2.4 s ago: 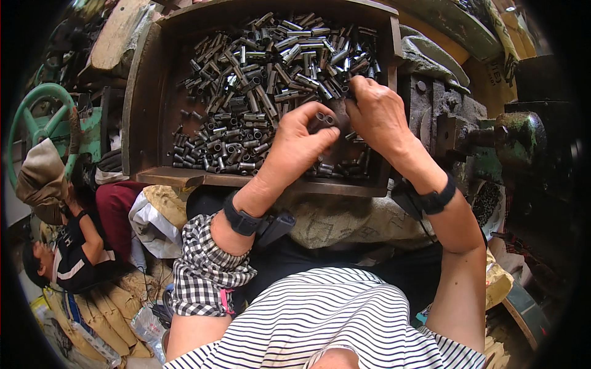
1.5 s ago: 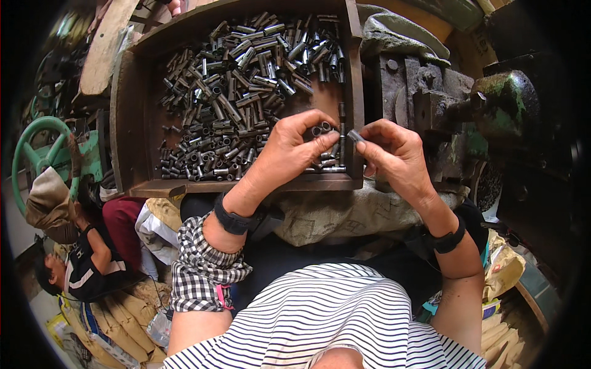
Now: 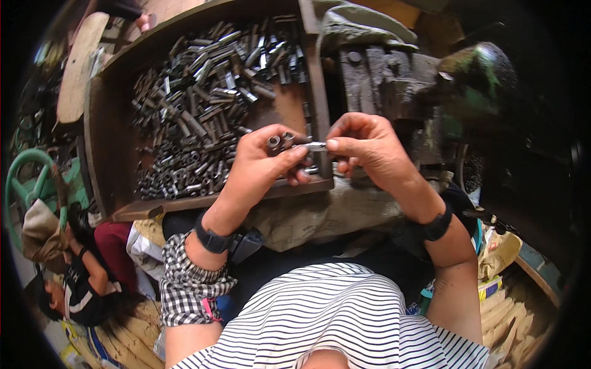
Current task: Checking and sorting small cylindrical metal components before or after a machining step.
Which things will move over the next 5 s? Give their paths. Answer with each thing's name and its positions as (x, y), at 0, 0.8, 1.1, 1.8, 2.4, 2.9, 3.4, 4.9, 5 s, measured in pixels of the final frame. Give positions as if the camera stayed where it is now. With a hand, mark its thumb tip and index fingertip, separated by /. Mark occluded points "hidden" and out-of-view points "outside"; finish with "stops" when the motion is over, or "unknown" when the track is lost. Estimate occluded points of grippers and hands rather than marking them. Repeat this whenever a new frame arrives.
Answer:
bunch of small metal tubes: (281, 141) (274, 153) (267, 153) (272, 141) (269, 137) (278, 142) (268, 146) (366, 87) (354, 87)
shiny metal tube: (316, 147) (306, 143) (302, 143) (309, 147) (285, 174) (310, 151) (308, 149) (388, 100) (377, 99)
green press handwheel wrapped in red plaid cloth: hidden (555, 228) (555, 228) (555, 228) (555, 228) (555, 228) (555, 228) (551, 196) (557, 195)
left hand: (302, 152)/(305, 146) (299, 168)/(295, 162) (293, 158)/(293, 153) (297, 145)/(301, 141) (297, 133)/(298, 137) (295, 142)/(302, 140) (291, 146)/(296, 140) (384, 99)/(381, 96) (375, 98)/(372, 95)
right hand: (333, 142)/(332, 141) (320, 160)/(319, 160) (321, 152)/(319, 154) (325, 143)/(325, 154) (294, 177)/(297, 178) (320, 151)/(322, 166) (401, 245)/(423, 213) unknown

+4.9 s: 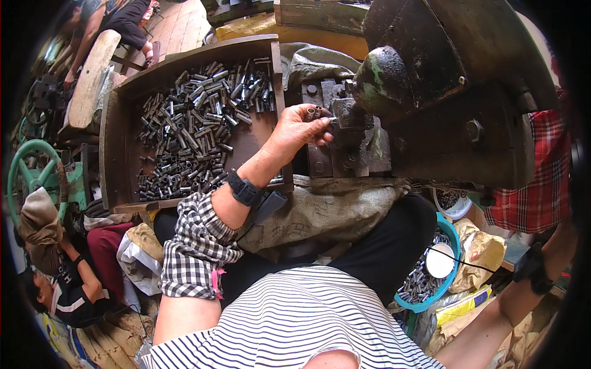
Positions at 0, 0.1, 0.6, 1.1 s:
bunch of small metal tubes: (313, 113) (304, 114) (298, 119) (301, 121)
shiny metal tube: (331, 120) (322, 121) (318, 124) (316, 124)
green press handwheel wrapped in red plaid cloth: (540, 189) (540, 185) (523, 201) (550, 199)
left hand: (326, 120)/(327, 118) (320, 120)/(320, 118) (311, 126)/(310, 121) (308, 127)/(316, 117)
right hand: (564, 224)/(567, 212) (557, 215)/(562, 202) (549, 197)/(560, 172) unknown

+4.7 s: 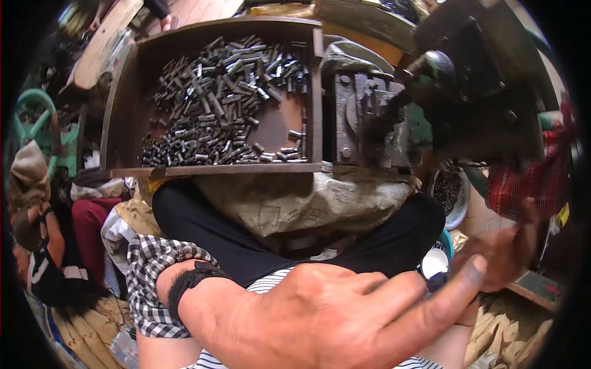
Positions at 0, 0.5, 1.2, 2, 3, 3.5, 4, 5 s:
shiny metal tube: hidden hidden hidden hidden (289, 131) (297, 125) (299, 125) (302, 124)
left hand: (407, 311)/(508, 281) (318, 213)/(329, 197) (252, 154)/(256, 151) (264, 135)/(256, 129) (280, 126)/(286, 121) (283, 122)/(288, 121) (287, 120)/(290, 120) (288, 122)/(291, 120)
right hand: (468, 247)/(503, 228) (322, 151)/(322, 138) (259, 125)/(261, 116) (285, 107)/(286, 98) (306, 132)/(303, 113) (313, 122)/(310, 124) (318, 119)/(315, 125) (320, 119)/(317, 123)

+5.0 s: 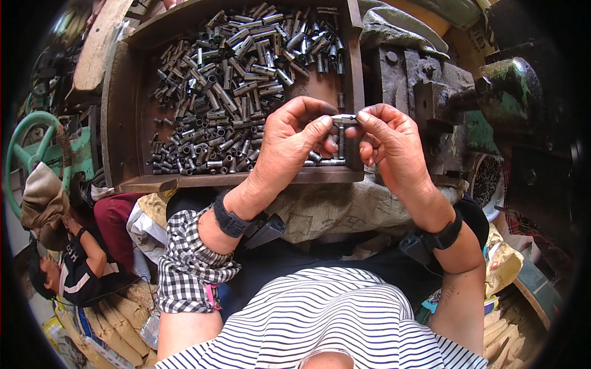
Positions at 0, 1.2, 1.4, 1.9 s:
left hand: (326, 117)/(329, 112) (308, 125)/(313, 100) (255, 101)/(261, 87) (303, 131)/(310, 118)
right hand: (367, 113)/(363, 117) (332, 109)/(337, 112) (327, 66)/(326, 59) (323, 70)/(321, 63)

